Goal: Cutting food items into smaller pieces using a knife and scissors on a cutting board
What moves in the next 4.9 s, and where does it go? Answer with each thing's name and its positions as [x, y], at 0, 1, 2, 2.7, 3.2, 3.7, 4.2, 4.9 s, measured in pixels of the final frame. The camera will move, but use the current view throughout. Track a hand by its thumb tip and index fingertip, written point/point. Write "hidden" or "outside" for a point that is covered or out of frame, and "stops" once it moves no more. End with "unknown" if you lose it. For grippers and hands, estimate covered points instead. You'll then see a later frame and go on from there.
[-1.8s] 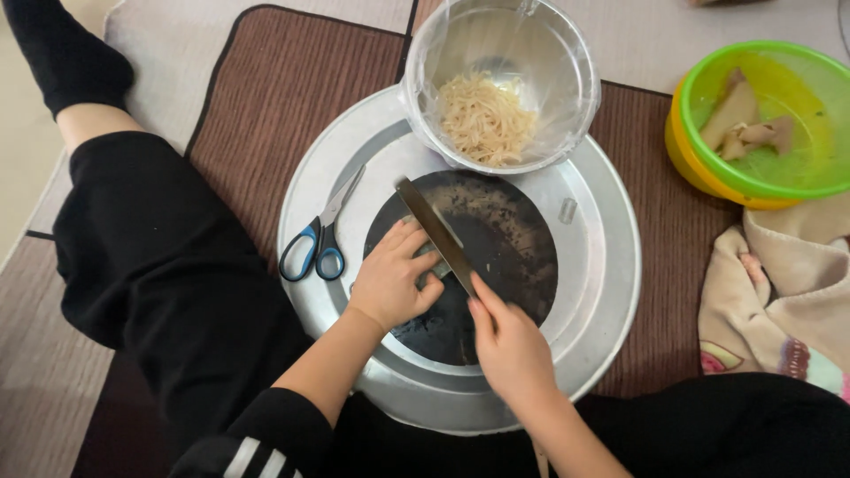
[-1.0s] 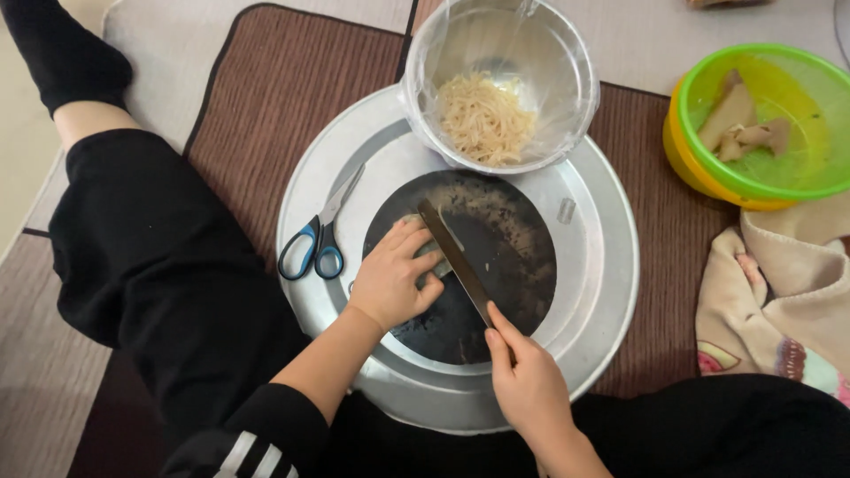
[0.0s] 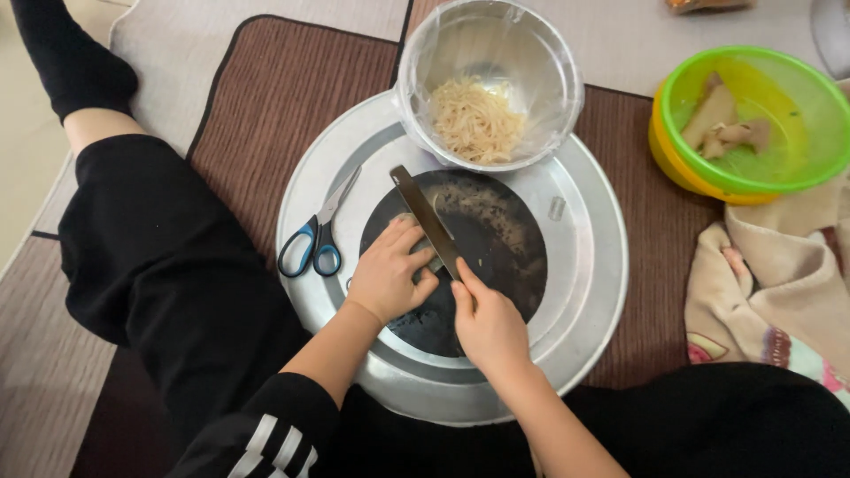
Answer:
wooden-handled kitchen knife: [440, 240] [455, 266] [481, 312] [435, 238] [465, 287] [452, 264] [428, 224] [443, 247]
right hand: [458, 290]/[457, 268] [475, 321]/[474, 297] [505, 367]/[503, 341] [458, 282]/[455, 257] [488, 343]/[486, 315] [472, 316]/[470, 290] [445, 268]/[446, 243] [465, 297]/[463, 274]

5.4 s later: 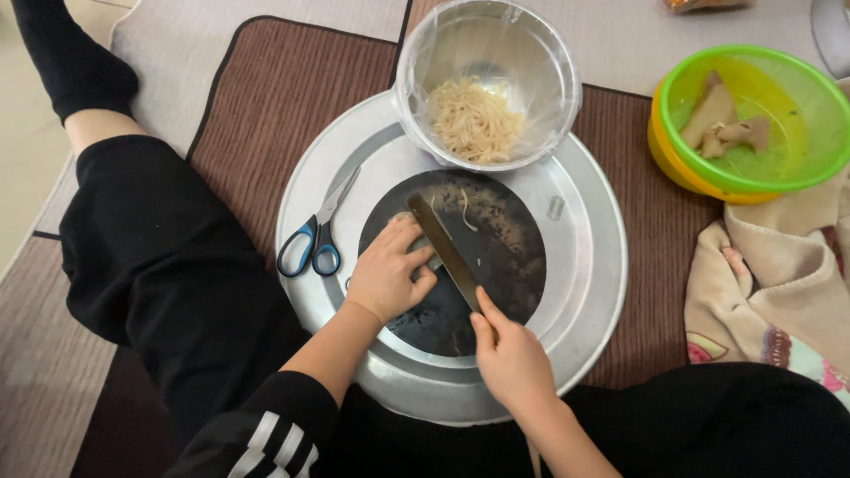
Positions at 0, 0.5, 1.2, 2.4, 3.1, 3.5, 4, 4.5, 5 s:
wooden-handled kitchen knife: [458, 271] [471, 292] [483, 284] [448, 260] [454, 268] [439, 245] [470, 288] [456, 269] [474, 288]
right hand: [479, 323]/[476, 297] [493, 348]/[491, 325] [500, 332]/[494, 314] [470, 307]/[467, 285] [478, 317]/[475, 295] [462, 288]/[459, 264] [495, 338]/[494, 313] [479, 313]/[475, 291] [503, 339]/[495, 313]

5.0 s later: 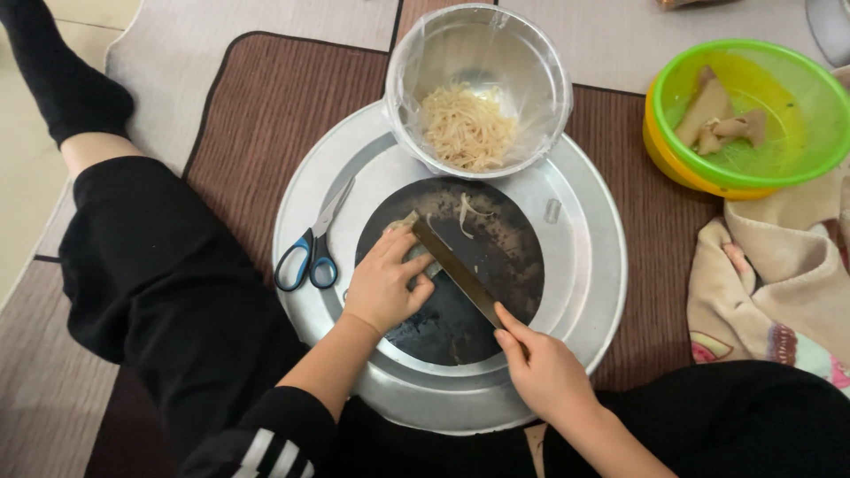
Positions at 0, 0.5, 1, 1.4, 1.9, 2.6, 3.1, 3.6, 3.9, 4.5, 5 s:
wooden-handled kitchen knife: [474, 288] [456, 268] [480, 279] [452, 291] [451, 300] [434, 274] [429, 264] [439, 275] [449, 286] stops
folded piece of pork skin: [416, 247] [416, 250] [417, 243] [418, 253] [410, 263] [408, 266] [410, 272] stops
left hand: [420, 274]/[430, 257] [422, 272]/[432, 254] [427, 273]/[427, 257] [426, 288]/[426, 268] [422, 288]/[425, 276] [425, 287]/[420, 280] [426, 288]/[421, 275] [428, 286]/[425, 264] stops
right hand: [505, 338]/[497, 312] [482, 311]/[474, 286] [505, 319]/[499, 299] [472, 352]/[469, 313] [474, 354]/[473, 327] [457, 323]/[455, 299] [456, 314]/[453, 291] [466, 325]/[463, 300] [475, 335]/[472, 311] stops

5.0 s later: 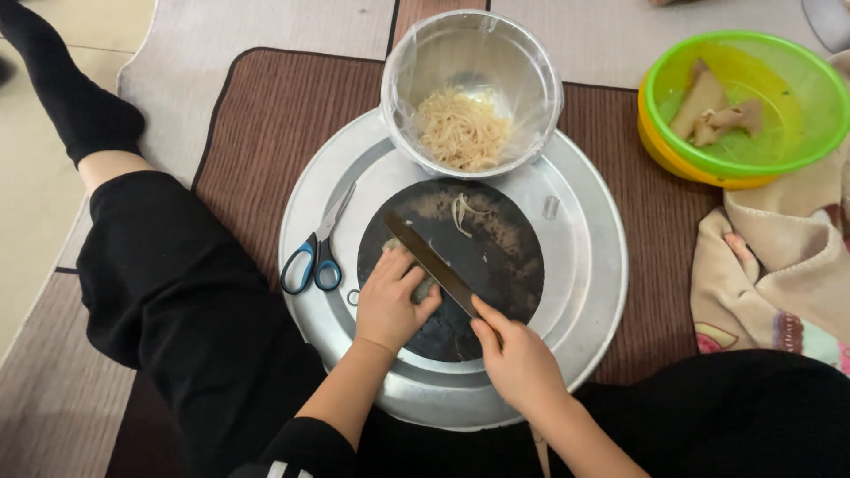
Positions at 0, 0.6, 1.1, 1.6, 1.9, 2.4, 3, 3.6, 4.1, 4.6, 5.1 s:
wooden-handled kitchen knife: [450, 281] [464, 299] [469, 297] [470, 307] [432, 267] [446, 278] [448, 281] [455, 291] [464, 302] [464, 304] [459, 292]
left hand: [433, 287]/[429, 265] [430, 286]/[427, 269] [431, 286]/[432, 271] [432, 287]/[429, 268] [432, 290]/[432, 266] [433, 289]/[433, 265] [429, 287]/[426, 268] [430, 289]/[427, 273] [428, 290]/[422, 283] stops
right hand: [479, 328]/[474, 307] [496, 347]/[490, 322] [500, 343]/[494, 319] [503, 355]/[497, 332] [461, 309]/[457, 286] [475, 323]/[470, 299] [476, 327]/[473, 301] [482, 334]/[478, 309] [492, 346]/[487, 323] [494, 348]/[489, 326] [488, 334]/[483, 315]

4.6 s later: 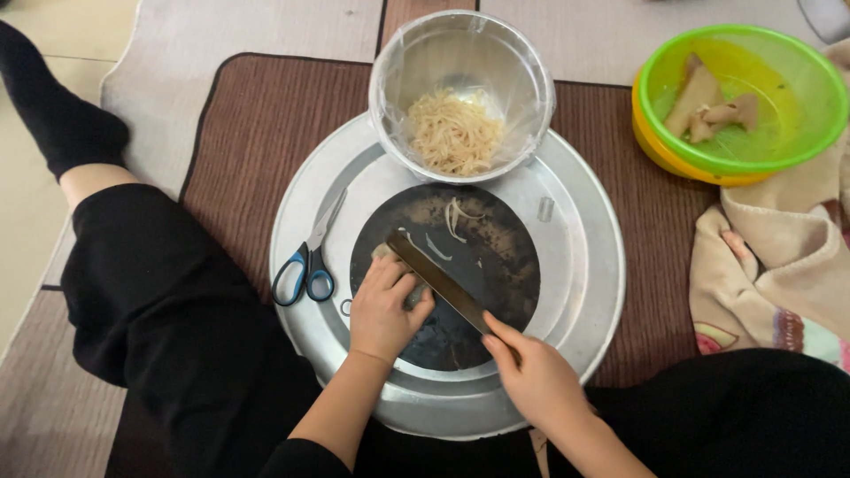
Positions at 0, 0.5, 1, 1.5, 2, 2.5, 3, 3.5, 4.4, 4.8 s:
wooden-handled kitchen knife: [461, 301] [455, 290] [510, 298] [555, 284] [553, 284] [556, 283] [559, 287] stops
small bunch of pork skin strips: [454, 218] [454, 218] [454, 218] [454, 218] [459, 221] [457, 220] [451, 219] [462, 138] hidden hidden
thin leftover pork skin strips: hidden hidden hidden hidden hidden hidden hidden [462, 229] [465, 227] [474, 163]
left hand: [426, 289]/[419, 279] [428, 291]/[421, 283] [426, 291]/[425, 278] [427, 258]/[429, 240] [440, 233]/[425, 239] [462, 221]/[434, 214] [438, 220]/[422, 232] [442, 135]/[427, 113] [448, 245]/[434, 239] [483, 160]/[477, 163]
right hand: [492, 345]/[486, 323] [486, 331]/[480, 313] [543, 339]/[520, 322] [578, 305]/[557, 324] [574, 306]/[551, 323] [578, 307]/[552, 327] stops

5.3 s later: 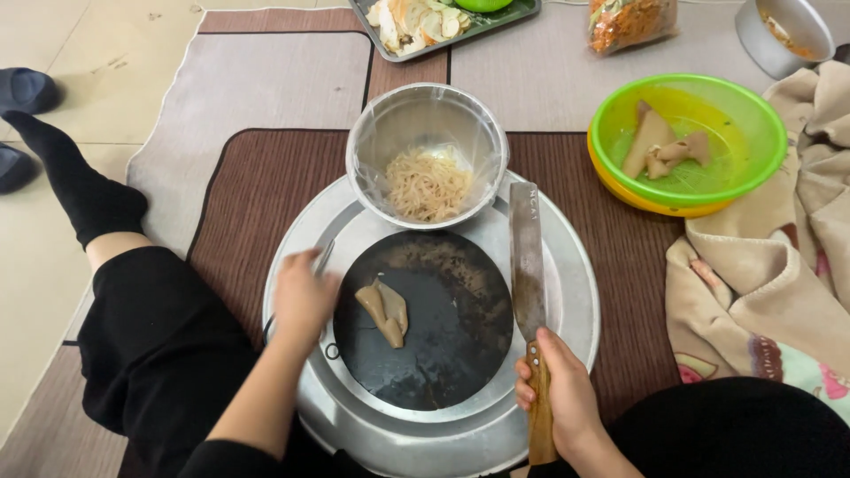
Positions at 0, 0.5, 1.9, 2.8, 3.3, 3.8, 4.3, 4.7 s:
wooden-handled kitchen knife: [531, 313] [476, 324] [453, 311] [426, 404] [437, 396] [432, 354] [429, 355] [414, 402]
blue and black scissors: [320, 266] [252, 313] outside outside outside outside outside outside
left hand: [327, 279]/[317, 253] [316, 322]/[280, 300] [387, 424]/[371, 386] [312, 386]/[289, 355] [319, 381]/[296, 348] [359, 403]/[342, 367] [375, 424]/[358, 389] [297, 394]/[271, 364]
right hand: [546, 332]/[526, 344] [500, 388]/[495, 353] [463, 402]/[476, 359] [476, 446]/[460, 417] [481, 448]/[466, 418] [460, 431]/[453, 387] [449, 422]/[442, 385] [463, 437]/[448, 414]

